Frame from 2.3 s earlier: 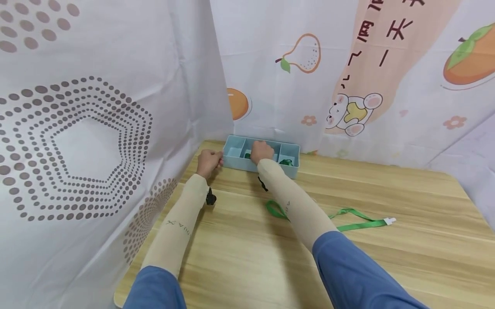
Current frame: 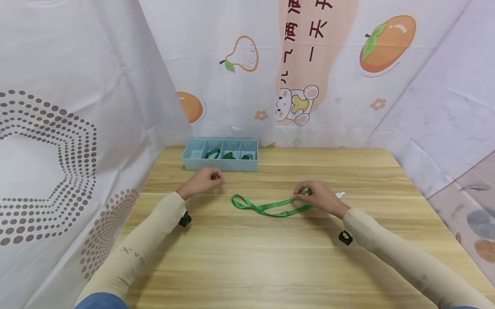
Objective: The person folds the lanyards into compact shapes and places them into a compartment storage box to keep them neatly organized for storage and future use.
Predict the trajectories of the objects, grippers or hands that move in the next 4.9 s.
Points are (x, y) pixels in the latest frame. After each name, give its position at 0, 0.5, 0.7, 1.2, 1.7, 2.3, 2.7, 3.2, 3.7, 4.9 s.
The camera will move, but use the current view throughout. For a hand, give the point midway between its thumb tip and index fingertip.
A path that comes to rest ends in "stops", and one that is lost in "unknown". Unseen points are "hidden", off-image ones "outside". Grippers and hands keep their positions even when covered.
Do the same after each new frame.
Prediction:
green lanyard with white clip: (278, 208) (282, 207) (282, 206) (270, 195) (279, 199) (302, 204) (302, 204) (290, 198) (289, 196) (268, 187)
left hand: (222, 182) (234, 202) (232, 198) (214, 190) (241, 202) (253, 199) (303, 179) (296, 165) (279, 151) (258, 145)
right hand: (294, 198) (318, 200) (323, 200) (325, 200) (317, 175) (332, 174) (316, 168) (299, 162) (292, 166) (261, 164)

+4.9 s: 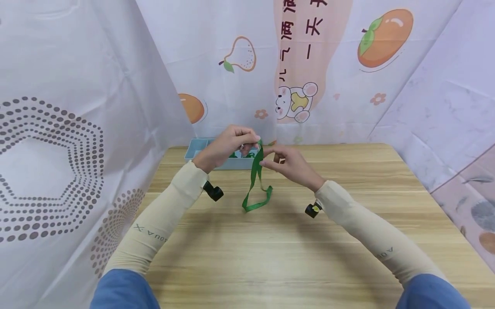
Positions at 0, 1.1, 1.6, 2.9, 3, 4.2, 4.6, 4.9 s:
green lanyard with white clip: (256, 179) (263, 140) (279, 141) (282, 156) (280, 158) (246, 192) (251, 182) (252, 167)
left hand: (256, 142) (201, 108) (208, 122) (218, 152) (216, 153) (230, 146) (236, 139) (228, 129)
right hand: (260, 161) (316, 172) (347, 155) (344, 153) (341, 160) (300, 173) (247, 168) (248, 167)

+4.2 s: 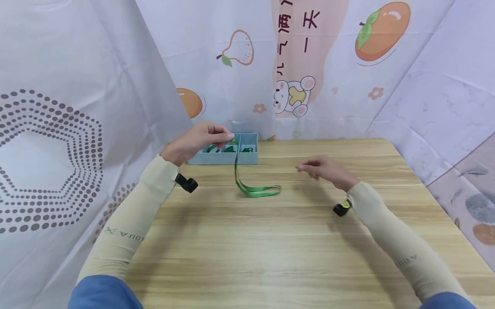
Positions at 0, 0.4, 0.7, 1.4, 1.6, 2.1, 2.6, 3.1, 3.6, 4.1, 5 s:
green lanyard with white clip: (244, 185) (249, 175) (249, 160) (243, 169) (246, 168) (241, 167) (240, 158) (262, 142) (269, 144) (276, 139) (279, 133)
left hand: (227, 140) (233, 133) (225, 122) (225, 114) (225, 111) (224, 105) (210, 97) (206, 134) (249, 157) (275, 164) (276, 159)
right hand: (297, 167) (245, 161) (245, 161) (243, 151) (243, 154) (238, 168) (244, 176) (269, 149) (271, 119) (275, 109) (280, 98)

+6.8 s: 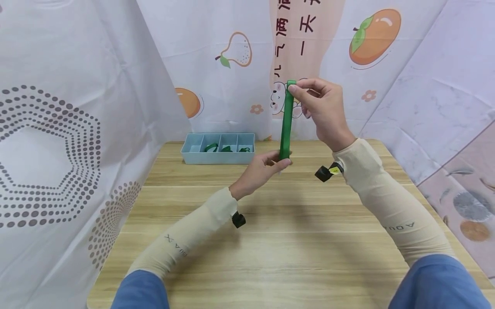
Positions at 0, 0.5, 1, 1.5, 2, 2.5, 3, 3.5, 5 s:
green lanyard with white clip: (287, 121) (290, 123) (293, 120) (295, 119) (295, 123) (292, 123) (281, 145) (262, 161) (262, 167)
left hand: (290, 160) (291, 164) (286, 164) (286, 159) (280, 160) (268, 153) (265, 145) (265, 143) (254, 144)
right hand: (291, 85) (293, 84) (302, 83) (308, 83) (312, 87) (314, 96) (297, 142) (276, 150) (260, 174)

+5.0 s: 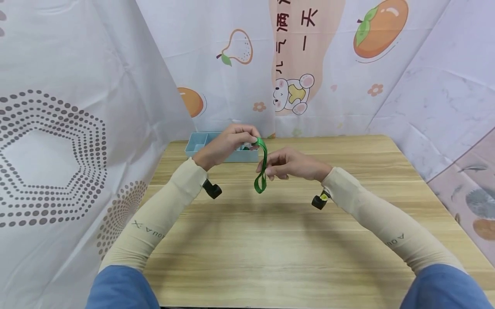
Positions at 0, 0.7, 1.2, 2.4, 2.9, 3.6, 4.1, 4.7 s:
green lanyard with white clip: (263, 165) (274, 152) (276, 150) (281, 149) (281, 143) (279, 141) (276, 145) (277, 150)
left hand: (254, 142) (249, 143) (272, 158) (273, 164) (274, 160) (272, 153) (272, 154) (273, 159)
right hand: (260, 172) (277, 156) (278, 145) (285, 143) (285, 126) (286, 131) (275, 144) (277, 145)

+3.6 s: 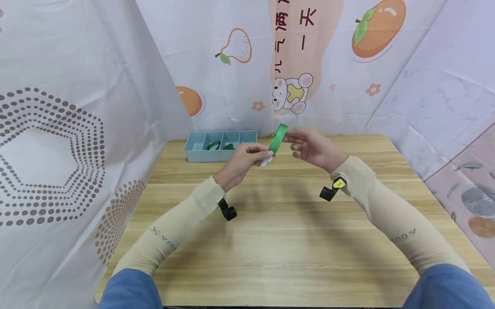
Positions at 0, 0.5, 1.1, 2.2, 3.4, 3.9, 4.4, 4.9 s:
green lanyard with white clip: (278, 140) (275, 144) (276, 149) (275, 153) (266, 156) (267, 159) (271, 160) (274, 161)
left hand: (271, 152) (271, 153) (272, 158) (274, 156) (265, 162) (243, 152) (200, 141) (180, 151)
right hand: (285, 130) (274, 143) (276, 144) (275, 150) (268, 160) (269, 164) (273, 166) (276, 168)

